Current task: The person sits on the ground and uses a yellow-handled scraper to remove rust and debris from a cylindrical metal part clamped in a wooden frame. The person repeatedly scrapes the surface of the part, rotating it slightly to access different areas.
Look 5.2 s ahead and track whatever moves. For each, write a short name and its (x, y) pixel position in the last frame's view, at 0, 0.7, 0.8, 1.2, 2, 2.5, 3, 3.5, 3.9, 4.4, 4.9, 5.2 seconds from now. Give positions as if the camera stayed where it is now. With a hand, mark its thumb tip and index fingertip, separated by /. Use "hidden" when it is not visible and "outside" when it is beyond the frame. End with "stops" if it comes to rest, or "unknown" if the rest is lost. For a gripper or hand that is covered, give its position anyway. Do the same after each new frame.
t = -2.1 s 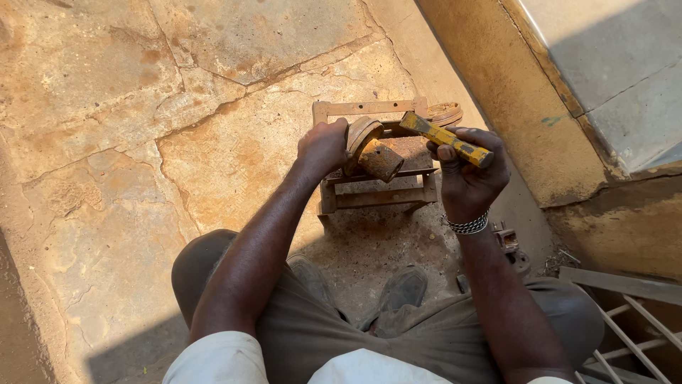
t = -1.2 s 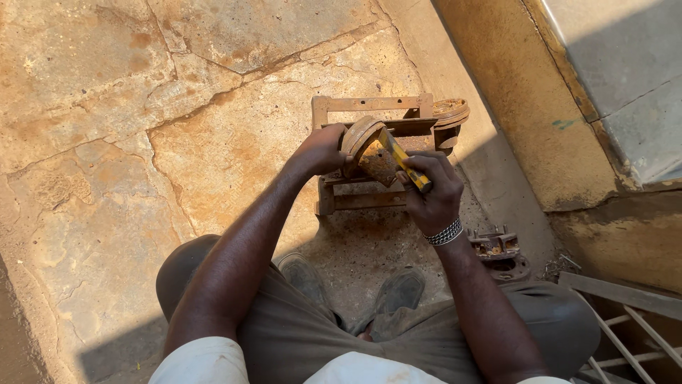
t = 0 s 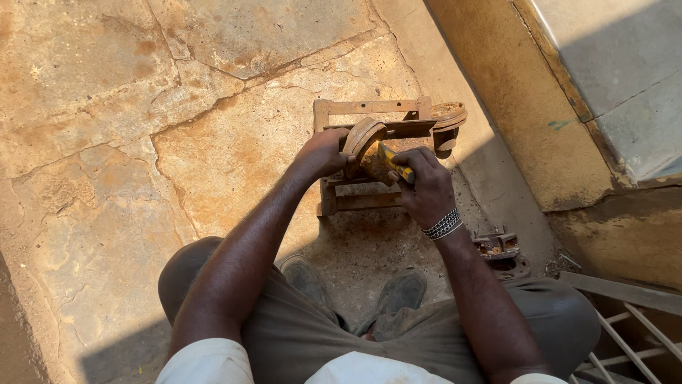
yellow metal scraper: (395, 162) (377, 140) (377, 139) (370, 144) (387, 143) (383, 142) (370, 164) (380, 160) (366, 164) (402, 140) (392, 149) (390, 148)
left hand: (356, 158)/(350, 141) (353, 160)/(348, 137) (353, 163)/(344, 142) (354, 161)/(348, 143) (356, 160)/(345, 124) (355, 156)/(351, 123) (354, 154)/(355, 122) (353, 150)/(349, 117) stops
right hand: (391, 171)/(395, 157) (378, 136)/(385, 113) (374, 140)/(389, 108) (369, 144)/(378, 123) (380, 145)/(388, 134) (377, 144)/(378, 129) (383, 163)/(381, 163) (385, 167)/(388, 171) (384, 175)/(378, 179) (399, 145)/(407, 144) (401, 150)/(399, 147) (398, 151)/(393, 144)

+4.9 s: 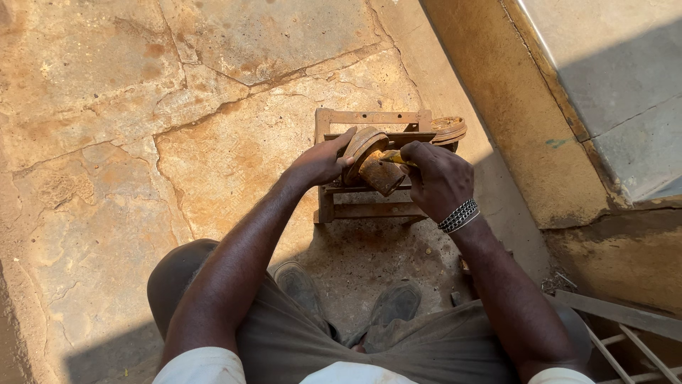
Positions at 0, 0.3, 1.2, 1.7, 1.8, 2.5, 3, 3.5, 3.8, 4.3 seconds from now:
yellow metal scraper: (397, 158) (396, 157) (413, 146) (400, 151) (401, 151) (400, 147) (417, 140) (411, 165) (404, 181) (399, 150)
left hand: (356, 159)/(353, 126) (355, 160)/(353, 126) (355, 159)/(354, 125) (352, 160)/(354, 128) (354, 159)/(354, 126) (357, 159)/(358, 124) (361, 165)/(351, 139) (356, 165)/(358, 138) (350, 160)/(358, 128) (360, 152)/(371, 121)
right hand: (406, 159)/(405, 157) (403, 160)/(399, 153) (408, 148)/(417, 139) (408, 152)/(407, 144) (412, 154)/(411, 143) (396, 153)/(406, 136) (416, 134)/(441, 119) (386, 178)/(396, 163) (391, 195)/(397, 172) (403, 154)/(403, 130)

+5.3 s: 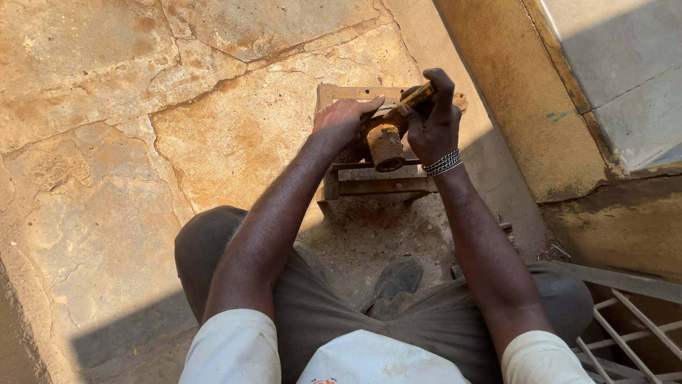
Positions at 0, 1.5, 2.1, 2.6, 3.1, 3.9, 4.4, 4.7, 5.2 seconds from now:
yellow metal scraper: (406, 103) (396, 117) (422, 116) (424, 107) (411, 112) (403, 118) (423, 119) (406, 121) (404, 120)
right hand: (398, 110)/(415, 75) (398, 114)/(408, 97) (416, 115)/(430, 100) (421, 108)/(437, 92) (411, 111)/(420, 93) (397, 122)/(415, 88) (412, 113)/(432, 95) (404, 113)/(418, 94) (408, 116)/(424, 99)

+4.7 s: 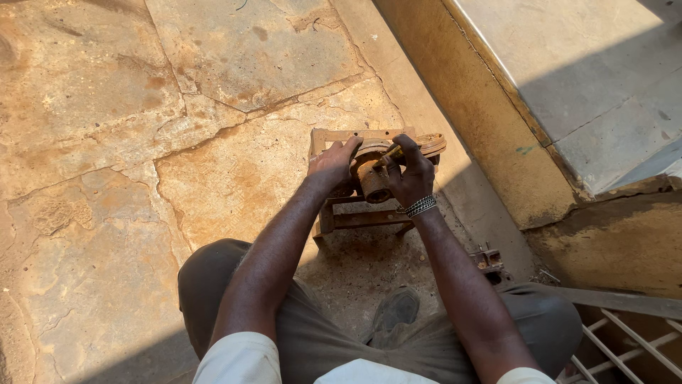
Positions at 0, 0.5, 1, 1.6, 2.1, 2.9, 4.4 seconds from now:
yellow metal scraper: (389, 156) (387, 155) (393, 150) (397, 148) (395, 148) (398, 144) (396, 153)
left hand: (348, 167)/(361, 140) (344, 167)/(360, 141) (342, 167)/(350, 140) (341, 159)/(354, 140) (341, 167)/(354, 140) (346, 174)/(363, 138) (337, 162)/(341, 147)

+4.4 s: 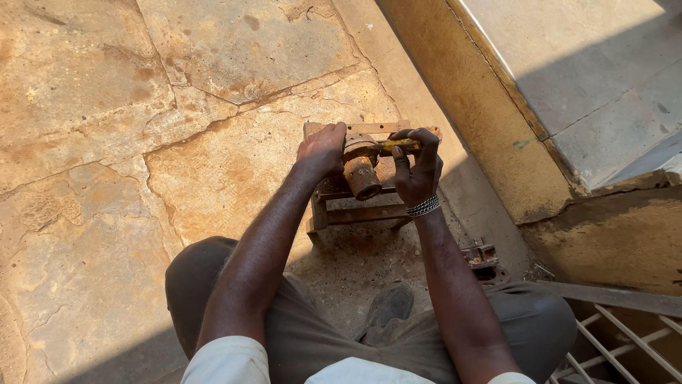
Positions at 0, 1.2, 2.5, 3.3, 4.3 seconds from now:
yellow metal scraper: (394, 145) (392, 134) (392, 139) (372, 152) (383, 152)
left hand: (334, 155)/(338, 139) (338, 145)/(345, 133) (334, 151)/(350, 135) (339, 156)/(351, 139) (346, 151)/(367, 131)
right hand: (390, 141)/(402, 130) (378, 135)/(405, 116) (383, 137)/(400, 122) (371, 149)/(380, 128) (375, 153)/(379, 132)

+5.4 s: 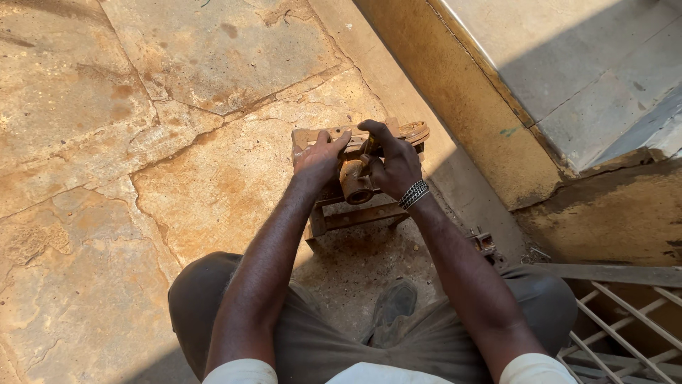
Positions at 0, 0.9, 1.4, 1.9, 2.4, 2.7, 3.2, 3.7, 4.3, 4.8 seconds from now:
yellow metal scraper: (369, 148) (390, 153) (380, 162) (400, 159) (395, 162) (385, 163) (394, 159) (387, 173) (408, 181) (416, 189)
rusty flanged cylindrical metal part: (355, 173) (353, 172) (352, 171) (354, 170) (353, 169) (350, 168) (351, 169) (352, 177) (373, 187) (391, 207)
left hand: (334, 155)/(352, 134) (328, 157)/(349, 132) (343, 156)/(349, 130) (342, 155)/(349, 130) (344, 154)/(348, 129) (341, 155)/(344, 130) (342, 154)/(347, 129) (344, 165)/(345, 135) (364, 189)/(360, 146) (367, 255)/(375, 196)
right hand: (369, 159)/(370, 130) (382, 154)/(398, 131) (375, 159)/(386, 143) (388, 159)/(405, 142) (386, 161)/(402, 145) (375, 168)/(389, 152) (388, 160)/(405, 146) (385, 171)/(402, 148) (399, 183)/(417, 160) (406, 194)/(426, 170)

